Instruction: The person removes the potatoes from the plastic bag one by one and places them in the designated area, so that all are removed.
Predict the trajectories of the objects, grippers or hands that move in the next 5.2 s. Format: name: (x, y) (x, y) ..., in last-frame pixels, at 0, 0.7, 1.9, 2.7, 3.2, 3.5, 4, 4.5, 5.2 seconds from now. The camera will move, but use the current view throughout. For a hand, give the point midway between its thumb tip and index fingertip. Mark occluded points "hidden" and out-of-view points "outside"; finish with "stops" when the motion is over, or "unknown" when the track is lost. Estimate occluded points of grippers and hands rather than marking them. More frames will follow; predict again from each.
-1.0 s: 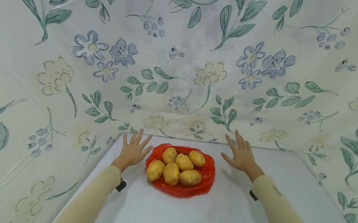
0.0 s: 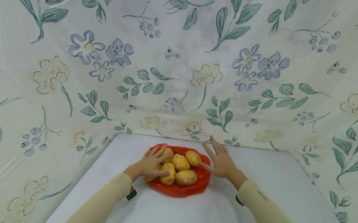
right hand: (192, 152) (182, 159) (178, 162) (174, 166) (173, 171) (172, 176) (172, 180) (171, 182) (174, 175)

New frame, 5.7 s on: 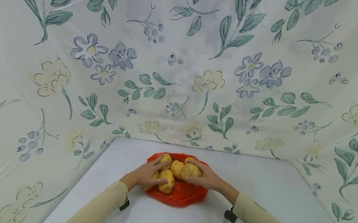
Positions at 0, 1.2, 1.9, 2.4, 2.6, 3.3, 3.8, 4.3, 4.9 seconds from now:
yellow potato: (191, 172) (207, 160) (216, 158) (220, 157) (219, 160) (220, 161) stops
right hand: (177, 168) (194, 156) (202, 156) (208, 156) (207, 159) stops

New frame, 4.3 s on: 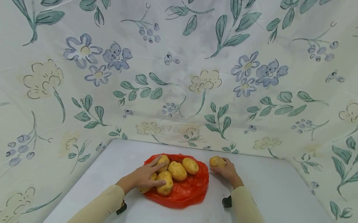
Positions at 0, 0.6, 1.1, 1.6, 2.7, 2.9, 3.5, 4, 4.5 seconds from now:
right hand: (207, 162) (206, 161) (205, 161) (204, 161) (204, 161) (205, 161) (206, 161) (207, 161) (220, 151)

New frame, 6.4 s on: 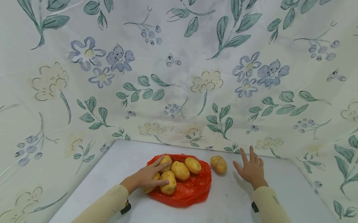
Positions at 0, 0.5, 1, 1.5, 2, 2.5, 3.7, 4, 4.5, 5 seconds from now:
right hand: (228, 155) (220, 151) (207, 150) (199, 152) (190, 155) (186, 156) (179, 158) (178, 158) stops

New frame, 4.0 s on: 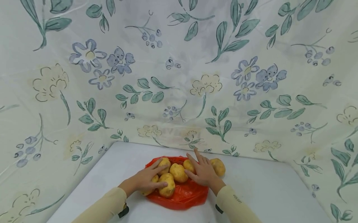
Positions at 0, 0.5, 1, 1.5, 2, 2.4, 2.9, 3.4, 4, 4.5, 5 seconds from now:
yellow potato: (189, 166) (189, 166) (188, 165) (193, 165) (193, 164) (193, 165) (192, 167) (194, 165) (197, 162) (204, 158) (211, 156)
right hand: (177, 161) (172, 160) (174, 161) (180, 162) (181, 162) (180, 161) (181, 166) (182, 164) (184, 161) (190, 156) (197, 154)

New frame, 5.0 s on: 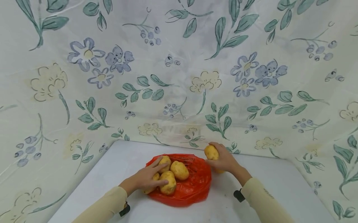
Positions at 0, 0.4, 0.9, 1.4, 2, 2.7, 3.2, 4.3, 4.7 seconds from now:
yellow potato: (211, 153) (220, 149) (230, 149) (237, 154) (237, 160) (234, 163) stops
right hand: (198, 151) (206, 146) (215, 147) (223, 152) (223, 157) (221, 160) (223, 162) (220, 164) (220, 164)

